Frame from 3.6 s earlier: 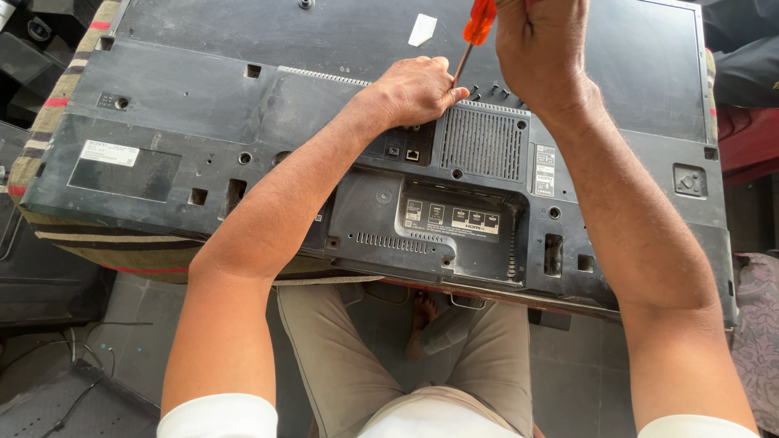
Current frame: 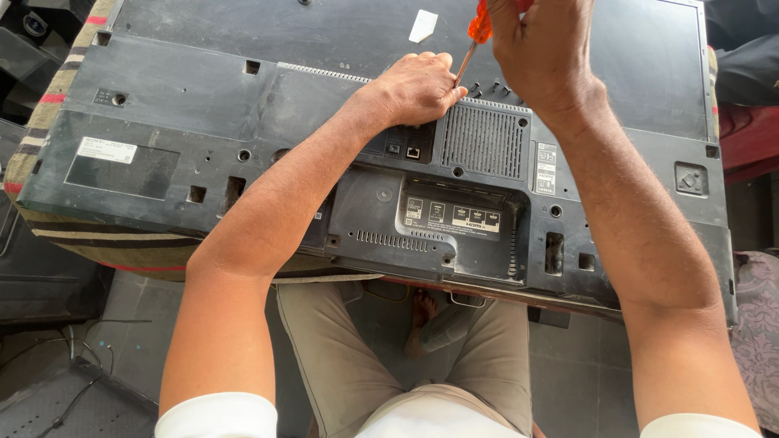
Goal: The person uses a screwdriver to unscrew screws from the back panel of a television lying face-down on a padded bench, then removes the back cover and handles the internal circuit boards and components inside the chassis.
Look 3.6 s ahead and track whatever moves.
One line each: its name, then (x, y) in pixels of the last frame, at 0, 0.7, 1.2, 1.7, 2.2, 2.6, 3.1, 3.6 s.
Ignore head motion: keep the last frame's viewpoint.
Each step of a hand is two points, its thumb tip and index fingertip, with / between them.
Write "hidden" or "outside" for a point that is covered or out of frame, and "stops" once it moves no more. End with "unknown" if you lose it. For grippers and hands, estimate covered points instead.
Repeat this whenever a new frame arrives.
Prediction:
orange-handled screwdriver: (478, 33) (481, 28) (490, 34) (466, 37) (462, 49) (471, 43) (469, 31) (466, 22)
left hand: (466, 91)/(440, 106) (465, 88)/(429, 108) (462, 92)/(441, 101) (459, 94)/(434, 98) (461, 94)/(438, 100) (466, 91)/(442, 100) (444, 84)/(435, 91) (451, 85)/(434, 91)
right hand: outside/(503, 7) outside/(509, 17) outside/(528, 13) outside/(489, 15) (474, 6)/outside (491, 0)/outside unknown

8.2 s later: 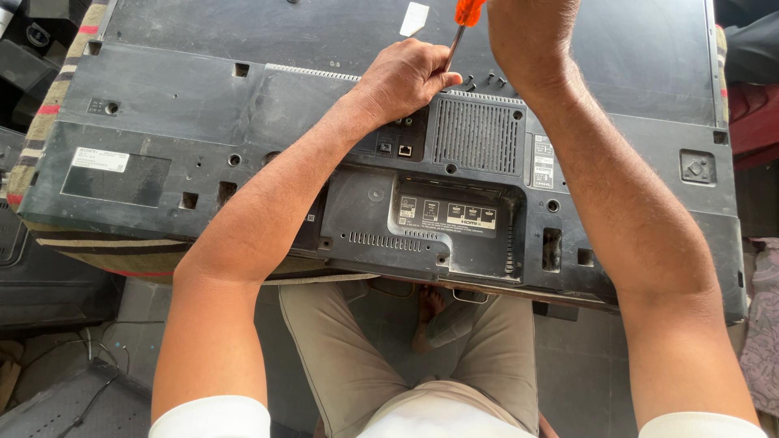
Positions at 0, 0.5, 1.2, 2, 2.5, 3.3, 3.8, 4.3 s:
orange-handled screwdriver: hidden hidden (563, 65) (579, 122) (552, 107) (467, 8) outside outside
left hand: (461, 78)/(436, 83) (449, 78)/(431, 86) (478, 116)/(449, 112) (469, 117)/(476, 114) (466, 113)/(472, 110) (454, 70)/(434, 77) (458, 59)/(439, 69) (459, 55)/(455, 57)

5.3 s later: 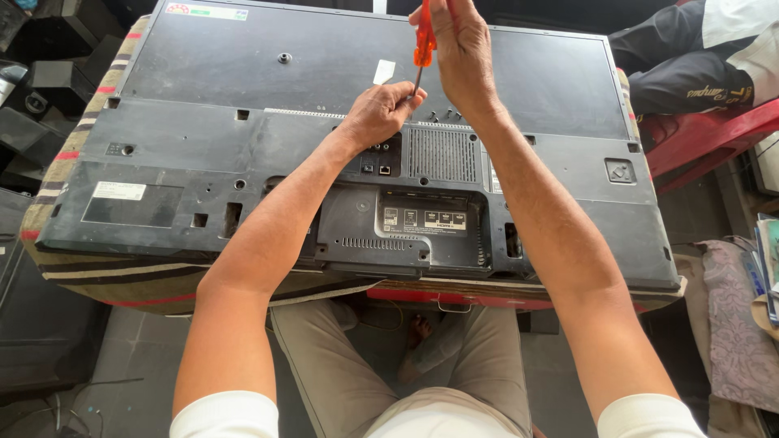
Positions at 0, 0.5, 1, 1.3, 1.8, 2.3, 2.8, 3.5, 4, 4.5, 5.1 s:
orange-handled screwdriver: (422, 54) (418, 38) (417, 49) (414, 46) (407, 49) (407, 50) (408, 50) (403, 49) (408, 49) stops
left hand: (419, 99)/(417, 102) (415, 101)/(407, 105) (415, 100)/(397, 106) (412, 100)/(403, 105) (408, 101)/(403, 100) (409, 103)/(398, 106) stops
right hand: (435, 1)/(423, 9) (408, 46)/(409, 41) (403, 61)/(412, 68) (405, 60)/(402, 62) (399, 62)/(398, 70) (398, 61)/(400, 68) (398, 63)/(402, 71) (403, 62)/(402, 67) stops

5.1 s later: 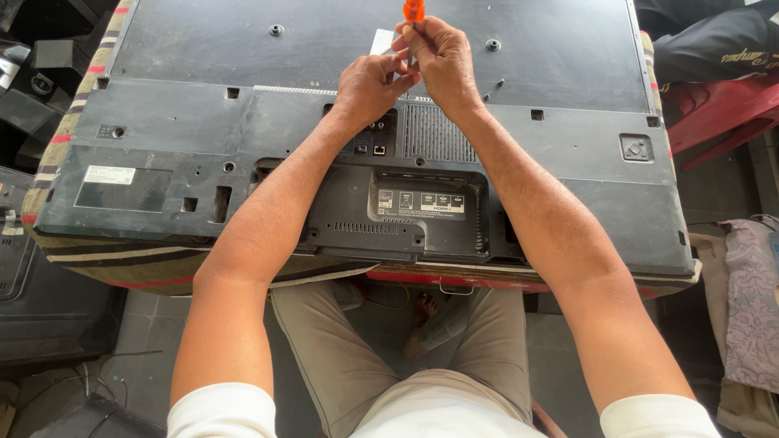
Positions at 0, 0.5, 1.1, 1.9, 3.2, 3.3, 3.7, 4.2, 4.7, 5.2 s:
orange-handled screwdriver: (414, 15) (414, 12) (417, 14) (415, 11) (466, 9) (469, 12) (488, 11) (566, 28) (523, 39) (514, 47)
small black screw: hidden hidden hidden hidden (419, 60) (421, 60) (438, 52) hidden hidden hidden
left hand: (417, 76)/(399, 81) (414, 77)/(400, 80) (417, 79)/(403, 79) (413, 76)/(409, 84) (416, 64)/(415, 77) (419, 64)/(417, 80) (437, 55)/(434, 76) (409, 51)/(412, 63) (427, 99)/(416, 85) (427, 103)/(417, 86)
right hand: (404, 32)/(401, 33) (405, 34)/(409, 28) (409, 28)/(405, 30) (410, 27)/(406, 30) outside outside outside outside (540, 53)/(539, 51) (476, 92)/(500, 83)

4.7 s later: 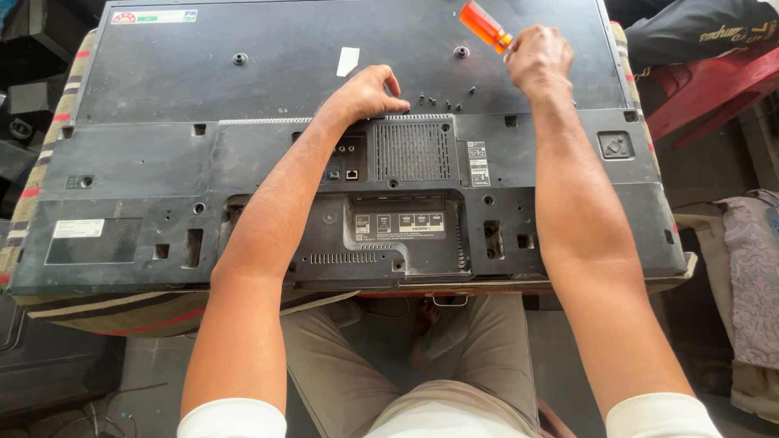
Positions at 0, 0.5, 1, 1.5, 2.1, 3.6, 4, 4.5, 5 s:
orange-handled screwdriver: (497, 38) (488, 47) (503, 57) stops
bunch of small black screws: (439, 102) (439, 102) (439, 102) hidden hidden hidden hidden (385, 84) hidden
left hand: (407, 107)/(394, 93) (406, 111)/(395, 94) (403, 106)/(394, 96) (403, 101)/(401, 91) (402, 100)/(399, 95) (412, 101)/(403, 90) (411, 99)/(404, 92) (396, 59)/(400, 65) (427, 107)/(421, 89)
right hand: (516, 49)/(514, 47) (455, 95)/(478, 83) (430, 112)/(445, 91) (422, 93)/(417, 90) (434, 91)/(420, 91) (433, 89)/(423, 89) (436, 87)/(425, 87) (437, 90)/(434, 84) (442, 92)/(429, 87)

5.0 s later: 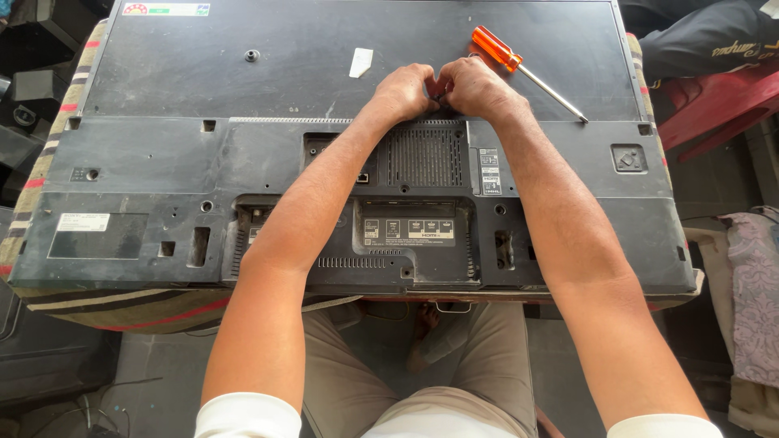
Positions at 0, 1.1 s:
left hand: (435, 111)/(430, 92) (425, 58)/(417, 68)

